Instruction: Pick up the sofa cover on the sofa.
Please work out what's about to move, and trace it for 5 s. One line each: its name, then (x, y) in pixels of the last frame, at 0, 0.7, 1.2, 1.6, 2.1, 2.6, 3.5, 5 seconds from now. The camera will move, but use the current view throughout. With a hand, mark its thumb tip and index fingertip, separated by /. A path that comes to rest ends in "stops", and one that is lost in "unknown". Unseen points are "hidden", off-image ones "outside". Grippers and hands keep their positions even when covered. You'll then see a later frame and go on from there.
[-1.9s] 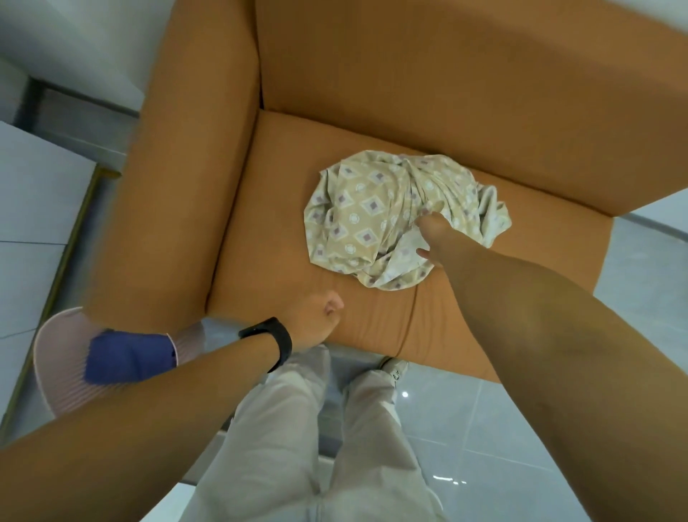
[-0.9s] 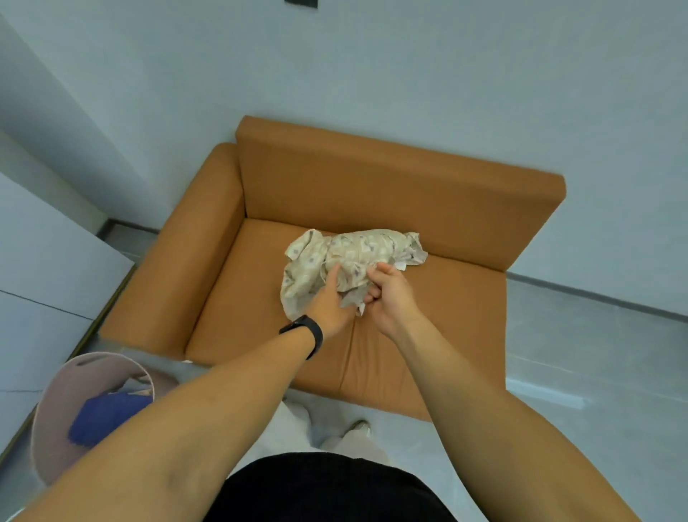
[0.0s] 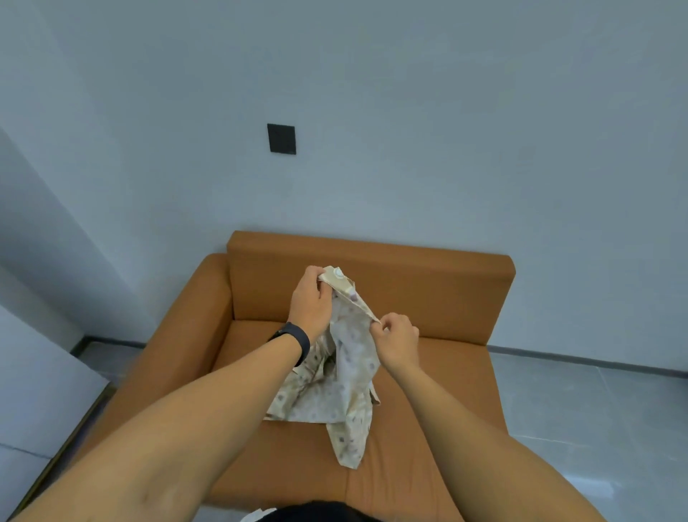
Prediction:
beige patterned sofa cover: (335, 371) (282, 346) (320, 355) (350, 351) (341, 373) (333, 369) (315, 323) (335, 350)
left hand: (325, 280)/(331, 279) (297, 384)/(283, 394) (305, 375)/(301, 379) (297, 351)/(299, 355) (376, 327)/(365, 330) (347, 301)/(349, 312) (289, 257)/(292, 266) (312, 307)/(314, 300)
right hand: (378, 322)/(379, 337) (310, 392)/(321, 378) (383, 420)/(371, 422) (435, 336)/(427, 318) (375, 321)/(367, 306) (379, 374)/(383, 369) (405, 289)/(400, 282) (412, 329)/(402, 327)

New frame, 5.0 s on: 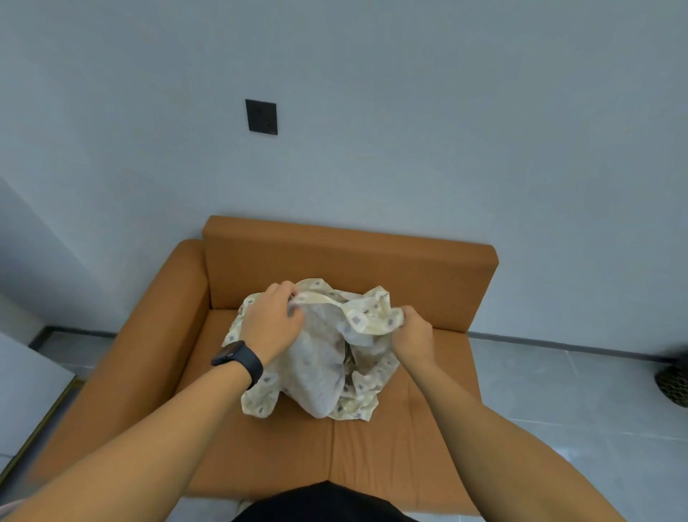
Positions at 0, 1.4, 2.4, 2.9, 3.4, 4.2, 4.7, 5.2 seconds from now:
beige patterned sofa cover: (323, 350) (317, 375) (315, 363) (309, 307) (318, 355) (332, 335) (337, 328) (348, 345)
left hand: (298, 305)/(300, 298) (365, 340)/(370, 324) (303, 288)/(325, 280) (253, 265)/(268, 261) (329, 304)/(321, 267) (306, 251)/(322, 249) (262, 273)/(276, 271) (358, 299)/(352, 275)
right hand: (402, 326)/(392, 324) (364, 317)/(373, 332) (404, 347)/(401, 347) (419, 241)/(411, 224) (372, 281)/(359, 271) (419, 274)/(415, 275) (389, 297)/(377, 296) (376, 269)/(395, 286)

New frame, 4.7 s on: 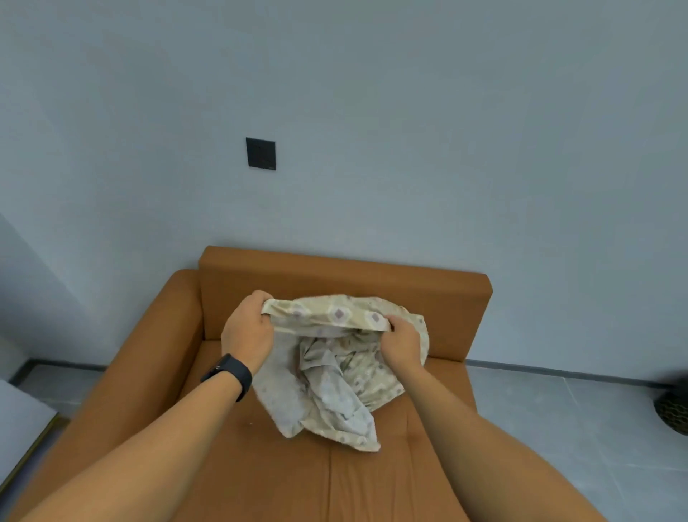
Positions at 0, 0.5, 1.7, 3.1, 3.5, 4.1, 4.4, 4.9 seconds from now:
beige patterned sofa cover: (335, 366) (347, 385) (336, 392) (356, 403) (357, 397) (367, 370) (361, 397) (365, 399)
left hand: (260, 311)/(275, 308) (357, 337)/(351, 312) (347, 305)/(324, 292) (395, 351)/(386, 333) (374, 318)/(354, 334) (382, 280)/(351, 290) (374, 375)/(343, 381) (377, 373)/(369, 377)
right hand: (388, 332)/(375, 331) (374, 306)/(394, 323) (339, 351)/(341, 341) (390, 279)/(375, 284) (430, 258)/(413, 268) (469, 228)/(448, 246) (431, 297)/(428, 329) (428, 311)/(423, 339)

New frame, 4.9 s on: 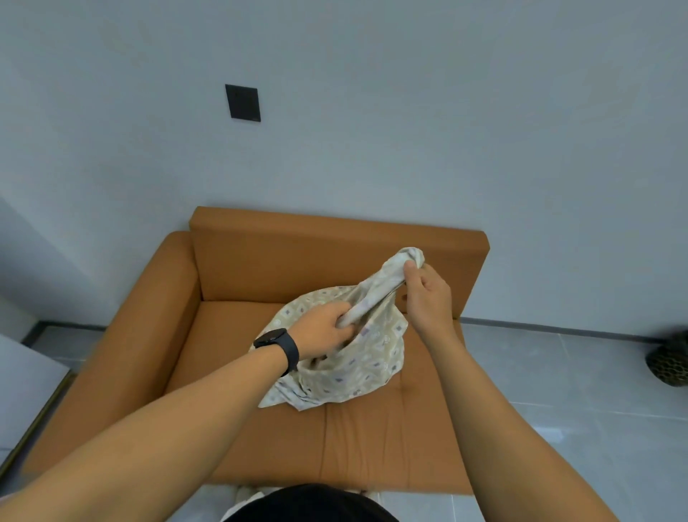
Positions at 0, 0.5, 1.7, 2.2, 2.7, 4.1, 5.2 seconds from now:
beige patterned sofa cover: (346, 350) (330, 344) (332, 318) (318, 332) (321, 322) (306, 329) (299, 351)
left hand: (359, 325)/(351, 329) (375, 267)/(367, 271) (284, 244)/(281, 251) (333, 211)/(332, 192) (277, 233)/(285, 229) (224, 226)/(241, 219) (280, 367)/(286, 348)
right hand: (411, 263)/(405, 291) (371, 272)/(367, 254) (438, 214)/(430, 218) (340, 229)/(346, 210) (344, 215)/(349, 214) (370, 309)/(381, 308) (313, 326)/(308, 336)

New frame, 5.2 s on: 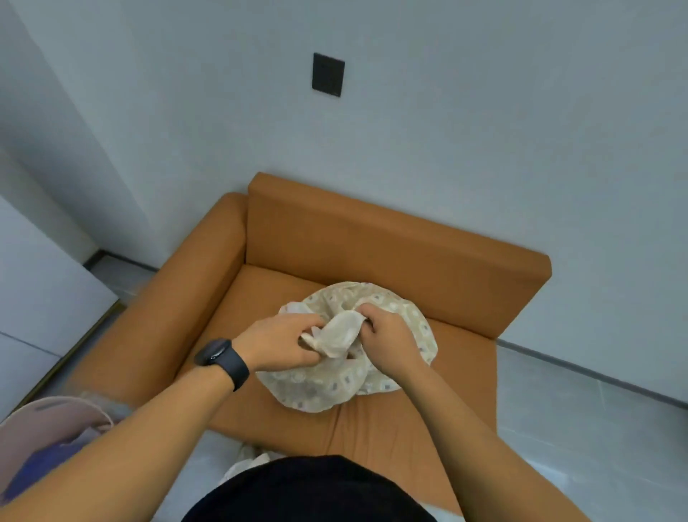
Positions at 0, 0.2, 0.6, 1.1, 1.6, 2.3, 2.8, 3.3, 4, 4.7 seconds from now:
beige patterned sofa cover: (344, 344) (345, 340) (335, 342) (324, 342) (325, 359) (321, 363) (320, 379) (358, 340) (425, 344) (419, 385)
left hand: (324, 357)/(332, 338) (316, 372)/(321, 379) (305, 400)/(319, 397) (322, 340)/(314, 363) (329, 389)/(341, 381) (315, 417)/(340, 400) (302, 310)/(328, 334) (388, 174)/(400, 166) (461, 281)/(460, 283) (483, 291)/(492, 302)
right hand: (362, 323)/(355, 331) (336, 361)/(332, 374) (321, 397)/(337, 402) (311, 358)/(324, 384) (319, 334)/(340, 350) (333, 388)/(341, 397) (329, 297)/(346, 326) (400, 289)/(422, 315) (495, 302)/(471, 304) (529, 370)/(541, 373)

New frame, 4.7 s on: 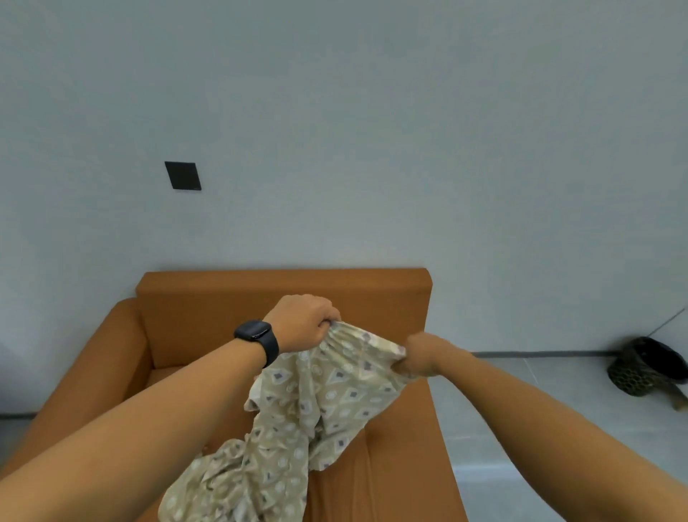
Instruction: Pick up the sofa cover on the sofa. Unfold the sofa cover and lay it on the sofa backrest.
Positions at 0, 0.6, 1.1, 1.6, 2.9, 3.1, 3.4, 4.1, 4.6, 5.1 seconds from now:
beige patterned sofa cover: (301, 420) (380, 393) (472, 374) (418, 340) (410, 302) (407, 308) (409, 308) (407, 316) (402, 325) (396, 306)
left hand: (325, 316)/(338, 322) (459, 313)/(463, 289) (448, 297)/(470, 276) (365, 262)/(370, 268) (393, 275)/(382, 269) (389, 274)/(381, 265) (383, 272)/(372, 269) (389, 274)/(378, 271) (359, 304)/(354, 312) (363, 261)/(357, 259)
right hand: (393, 368)/(408, 367) (569, 290)/(560, 300) (556, 321)/(566, 327) (520, 264)/(530, 268) (428, 272)/(427, 271) (419, 279)/(416, 269) (415, 273)/(414, 271) (408, 277)/(410, 274) (413, 282)/(410, 282) (414, 271)/(413, 270)

